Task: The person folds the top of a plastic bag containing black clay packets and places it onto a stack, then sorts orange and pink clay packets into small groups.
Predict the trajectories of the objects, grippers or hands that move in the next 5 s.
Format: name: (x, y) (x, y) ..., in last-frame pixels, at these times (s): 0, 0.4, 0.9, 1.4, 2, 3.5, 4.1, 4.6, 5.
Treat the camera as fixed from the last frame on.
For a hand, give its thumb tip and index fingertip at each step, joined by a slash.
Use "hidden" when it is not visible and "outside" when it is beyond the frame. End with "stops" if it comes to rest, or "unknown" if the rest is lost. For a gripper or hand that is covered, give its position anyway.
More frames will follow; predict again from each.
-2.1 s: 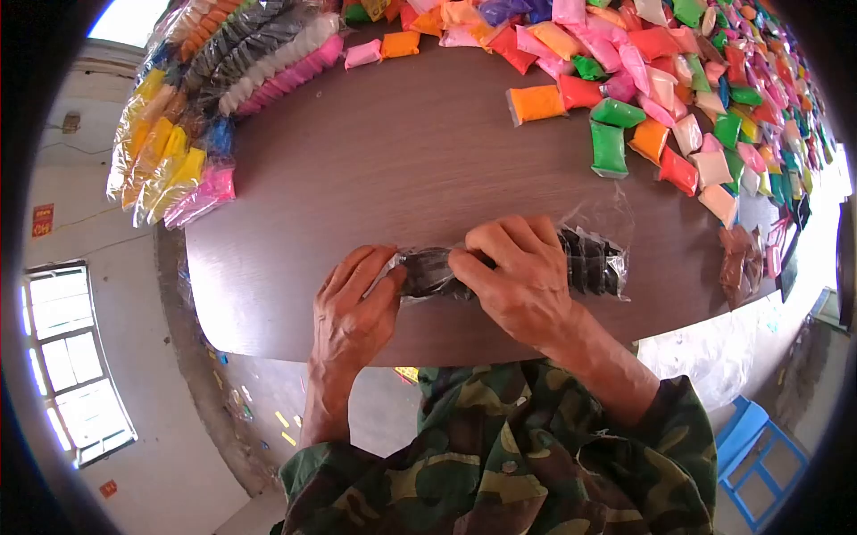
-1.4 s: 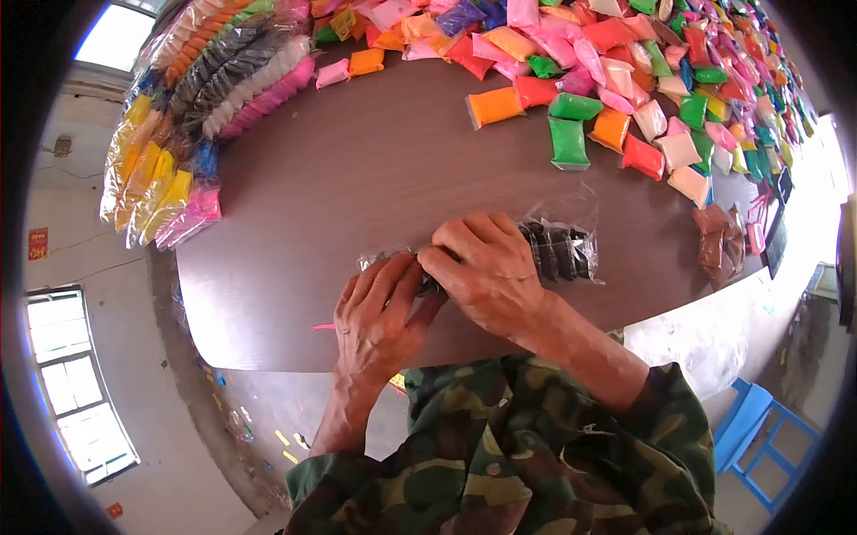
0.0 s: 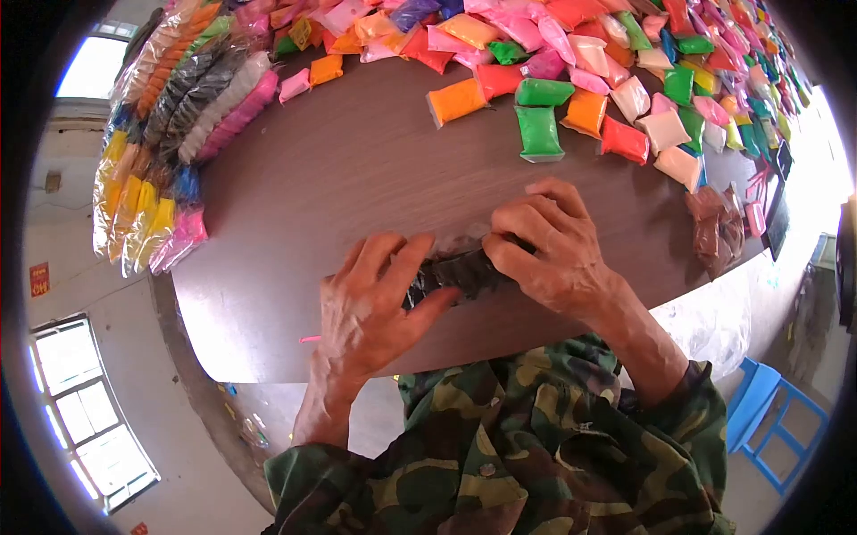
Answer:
left hand: (439, 293)/(426, 245) (448, 275)/(452, 246) (446, 279)/(457, 263) (443, 280)/(457, 259) (442, 285)/(490, 252) (442, 308)/(449, 273) (389, 311)/(359, 280) (377, 315)/(344, 287) (488, 318)/(475, 278)
right hand: (502, 260)/(503, 253) (504, 267)/(502, 256) (542, 242)/(540, 213) (553, 235)/(552, 223) (581, 266)/(570, 250) (520, 289)/(493, 266) (515, 283)/(497, 266) (527, 295)/(526, 267) (530, 294)/(523, 267)

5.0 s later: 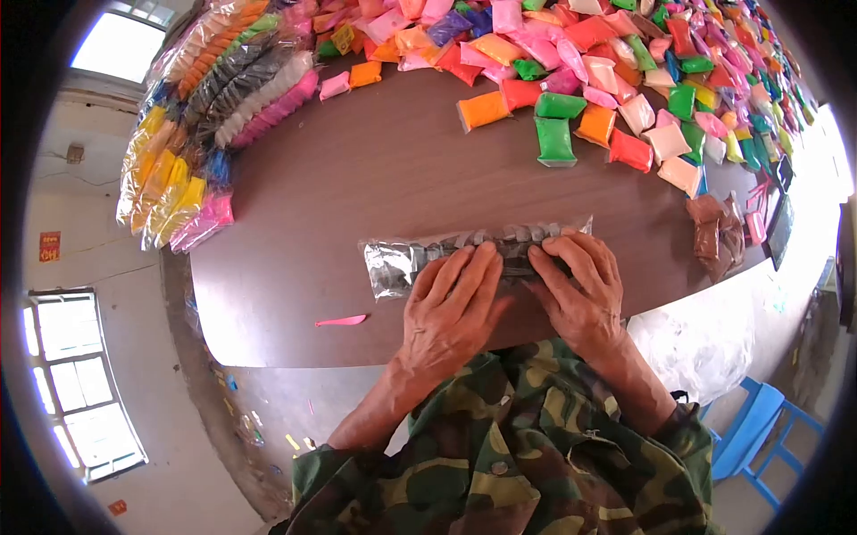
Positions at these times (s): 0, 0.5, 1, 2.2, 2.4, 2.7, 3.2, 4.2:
clear bag of black clay packets: (477, 259) (476, 260) (469, 268) (428, 267) (428, 266) (389, 236) (192, 75) (201, 61)
left hand: (503, 304)/(494, 262) (397, 288)/(373, 265) (384, 274)/(374, 242) (346, 289)/(339, 266) (354, 283)/(354, 271) (317, 257)/(323, 244) (150, 143)/(155, 133) (171, 110)/(169, 106)
right hand: (543, 283)/(538, 253) (547, 283)/(559, 255) (577, 246)/(583, 217) (568, 267)/(572, 243) (560, 265)/(561, 242) (543, 224)/(540, 189) (272, 6)/(282, 1) (249, 12)/(257, 19)

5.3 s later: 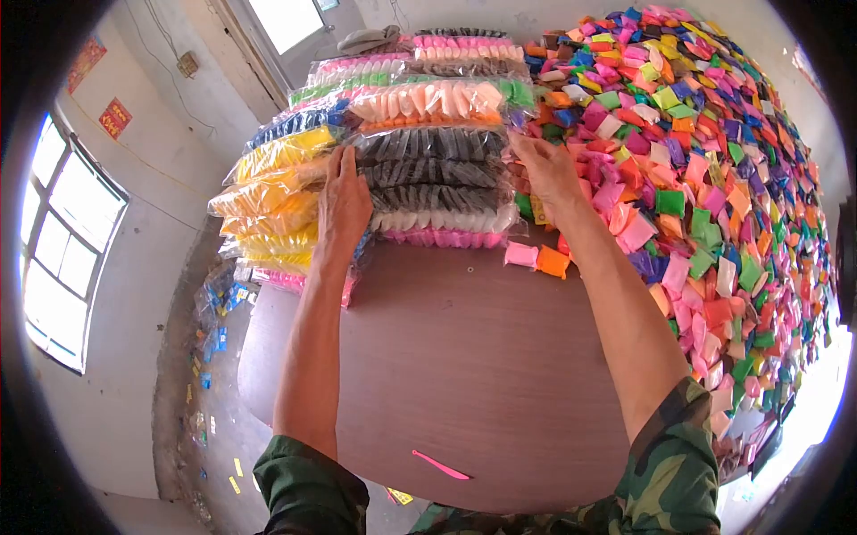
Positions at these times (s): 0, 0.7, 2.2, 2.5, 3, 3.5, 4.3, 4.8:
left hand: (359, 177)/(348, 146) (363, 178)/(345, 141) (602, 401)/(608, 386) (603, 403)/(608, 387) (605, 400)/(609, 387) (605, 399)/(610, 385) (588, 370)/(590, 352) (573, 279)/(565, 274)
right hand: (515, 132)/(509, 149) (544, 174)/(534, 187) (621, 452)/(625, 444) (621, 456)/(627, 448) (672, 479)/(682, 467) outside (613, 405)/(606, 407) (610, 406)/(605, 405)

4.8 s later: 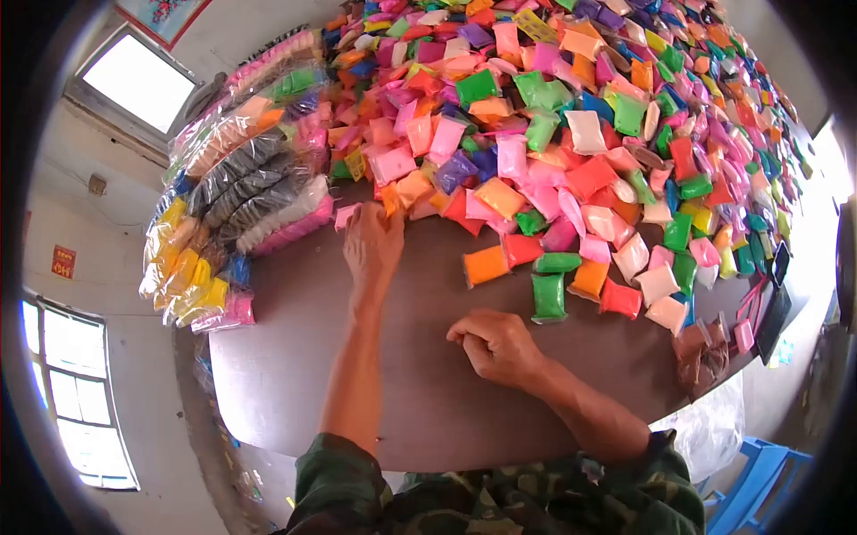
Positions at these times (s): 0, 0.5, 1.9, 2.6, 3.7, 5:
orange clay packet: (390, 201) (396, 340) (405, 356) stops
orange clay packet: (486, 265) (486, 265) (452, 313) (453, 347) stops
orange clay packet: (589, 278) (589, 278) (589, 278) (589, 278) (436, 316) hidden
left hand: (394, 217)/(381, 216) (393, 349)/(389, 327) (443, 324)/(441, 294) (485, 237)/(473, 215) (431, 341)/(433, 316) (608, 184)/(607, 153)

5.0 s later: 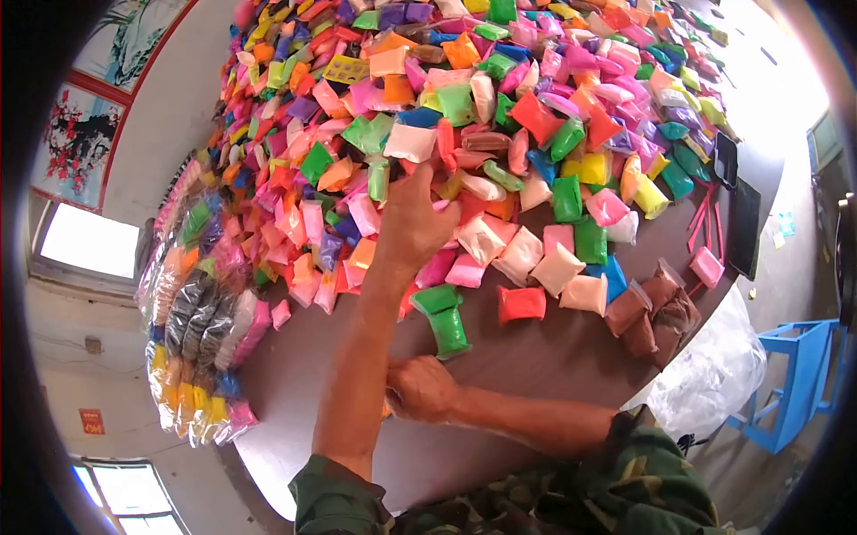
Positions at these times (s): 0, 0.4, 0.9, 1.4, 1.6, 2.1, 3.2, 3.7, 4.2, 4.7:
left hand: (456, 196)/(443, 163) (429, 206)/(407, 174) (455, 230)/(405, 176) (510, 207)/(486, 132) (570, 212)/(594, 156) (521, 54)/(532, 22) (468, 186)/(445, 136) (470, 116)/(443, 63) (499, 12)/(476, 0) (420, 99)/(405, 104)

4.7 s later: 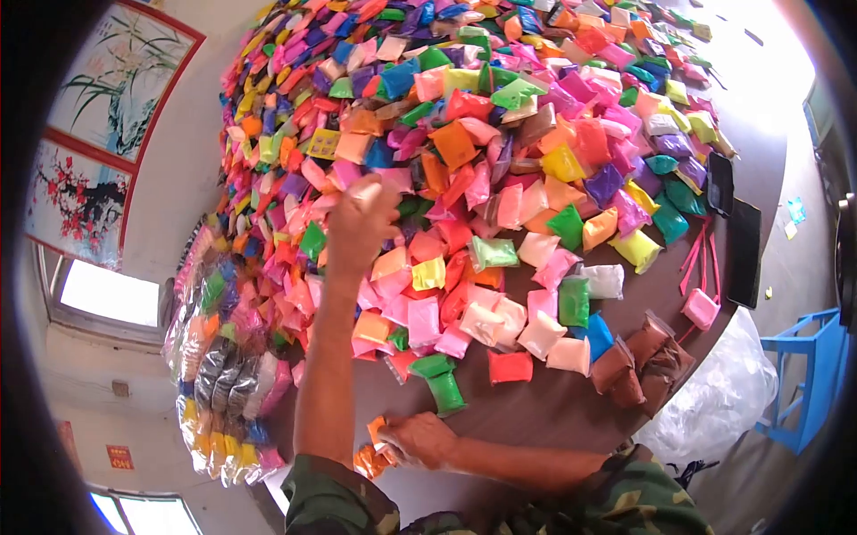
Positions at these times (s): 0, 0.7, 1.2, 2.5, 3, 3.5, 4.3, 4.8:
pale peach clay packet: hidden (313, 335) (313, 335) (313, 335) (313, 335) (314, 338) (343, 438) (344, 442)
left hand: (392, 185)/(383, 183) (395, 301)/(347, 262) (480, 205)/(429, 155) (387, 319)/(371, 306) (424, 273)/(385, 243) (323, 338)/(310, 330) (333, 434)/(336, 430) (329, 435)/(332, 430)

